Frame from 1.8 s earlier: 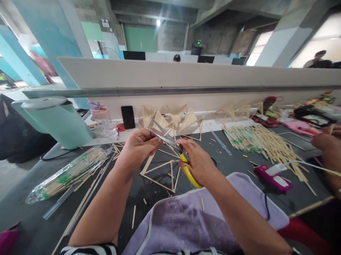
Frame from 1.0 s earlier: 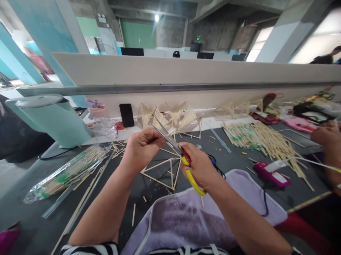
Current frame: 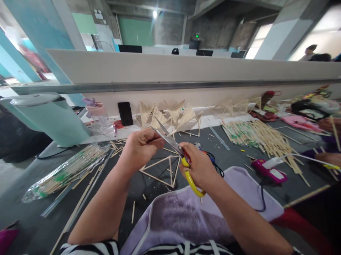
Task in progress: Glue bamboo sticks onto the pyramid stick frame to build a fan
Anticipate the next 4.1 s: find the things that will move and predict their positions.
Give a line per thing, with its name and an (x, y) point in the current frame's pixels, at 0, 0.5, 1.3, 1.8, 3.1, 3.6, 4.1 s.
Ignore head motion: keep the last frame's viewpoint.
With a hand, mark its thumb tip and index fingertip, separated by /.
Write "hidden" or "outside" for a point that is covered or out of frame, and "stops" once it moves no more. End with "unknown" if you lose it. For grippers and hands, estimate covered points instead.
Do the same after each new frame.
scissors with red and yellow handles: (182, 155) (182, 157) (183, 157) (184, 156) (184, 164) (149, 201) (130, 196)
long bamboo stick: hidden hidden (170, 139) hidden hidden (132, 132) (107, 161)
left hand: (164, 142)/(162, 147) (166, 143)/(164, 148) (167, 143)/(164, 151) (166, 142)/(164, 146) (159, 139)/(159, 144) (128, 137)/(128, 136) (156, 172)/(146, 181)
right hand: (186, 164)/(177, 148) (186, 167)/(176, 153) (187, 168)/(177, 152) (187, 167)/(179, 153) (187, 176)/(179, 164) (146, 218)/(150, 201) (175, 177)/(170, 178)

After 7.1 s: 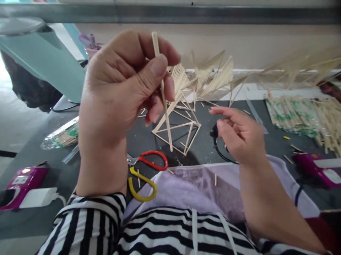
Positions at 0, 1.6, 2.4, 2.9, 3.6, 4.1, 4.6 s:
long bamboo stick: (163, 92) (170, 35) (171, 72) (196, 95) (181, 73) (173, 67) (174, 69)
blue hot glue gun: (216, 130) (258, 113) (223, 130) (239, 126) (235, 130) (221, 137) hidden
left hand: (168, 57)/(181, 60) (175, 74)/(177, 74) (178, 70)/(176, 82) (208, 95)/(202, 110) (193, 77)/(190, 90) (182, 71)/(178, 81) (184, 72)/(180, 82)
right hand: (219, 123)/(212, 110) (242, 122)/(242, 110) (207, 140)/(205, 136) (218, 132)/(217, 125) (216, 134)/(217, 129) (203, 143)/(210, 141) unknown

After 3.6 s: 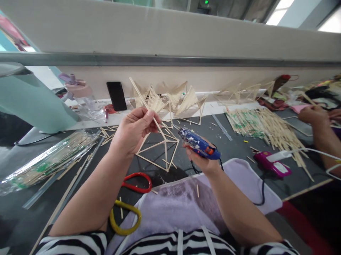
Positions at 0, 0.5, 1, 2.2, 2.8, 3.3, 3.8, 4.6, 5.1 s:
long bamboo stick: (148, 108) (141, 105) (142, 106) (142, 108) (164, 142) (164, 142) (164, 143) (139, 136) (144, 135)
blue hot glue gun: (199, 145) (189, 152) hidden (187, 155) (215, 138) (214, 138) (213, 138) (194, 139) (193, 145)
left hand: (156, 111)/(157, 119) (148, 107)/(147, 113) (150, 108)/(148, 114) (148, 106)/(148, 114) (169, 144)/(165, 150) (169, 145)/(164, 149) (169, 145)/(163, 149) (147, 130)/(143, 134) (151, 136)/(147, 139)
right hand: (186, 150)/(186, 145) (177, 159)/(182, 157) unknown

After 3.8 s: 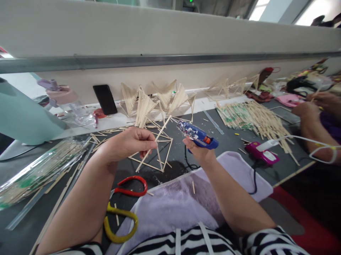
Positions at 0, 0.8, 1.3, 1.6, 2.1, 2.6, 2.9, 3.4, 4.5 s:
long bamboo stick: (153, 144) (127, 139) (134, 138) (134, 139) (142, 136) (143, 133) stops
blue hot glue gun: (199, 135) (186, 136) (198, 144) stops
left hand: (159, 145)/(154, 151) (135, 132)/(132, 137) (141, 138)/(137, 141) (139, 138)/(135, 142) (143, 138)/(138, 142) (140, 137)/(135, 142) (141, 138)/(136, 142) (141, 138)/(137, 142) (140, 142)/(138, 143)
right hand: (182, 138)/(186, 141) (183, 143)/(190, 136) (182, 133)/(180, 124) (153, 122)/(149, 121) (151, 123)/(150, 123) (150, 123)/(150, 124) (150, 123)/(149, 124) (145, 123)/(149, 126) (146, 122)/(150, 126)

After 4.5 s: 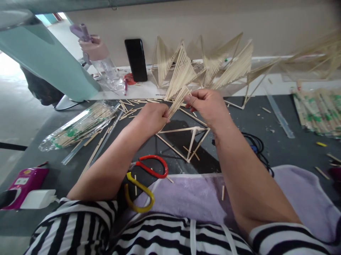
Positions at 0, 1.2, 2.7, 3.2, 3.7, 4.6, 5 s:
left hand: (168, 120)/(166, 121) (163, 126)/(160, 127) (161, 129)/(157, 129) (160, 127)/(155, 128) (162, 128)/(156, 128) (167, 126)/(156, 128) (167, 127)/(156, 128)

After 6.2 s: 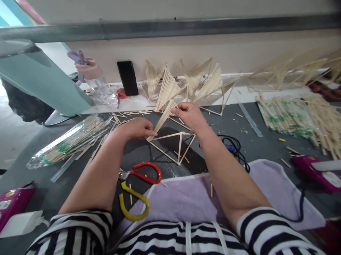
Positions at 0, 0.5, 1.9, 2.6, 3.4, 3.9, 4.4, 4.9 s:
long bamboo stick: (164, 120) (165, 119) (165, 119) (165, 120) (164, 121) (164, 121) (160, 120) (157, 119)
pyramid stick frame: (173, 134) (173, 134) (173, 134) (173, 134) (173, 134) (174, 131) (174, 126) (170, 129)
short bamboo offcut: (185, 158) (185, 158) (185, 158) (185, 158) (185, 158) (186, 158) (186, 158) (177, 163)
right hand: (170, 109)/(175, 115) (170, 109)/(174, 114) (172, 107)/(176, 114) (172, 107)/(176, 114) (214, 134)/(206, 129) (188, 163)/(189, 159) (191, 160)/(191, 160) (181, 163)/(180, 162)

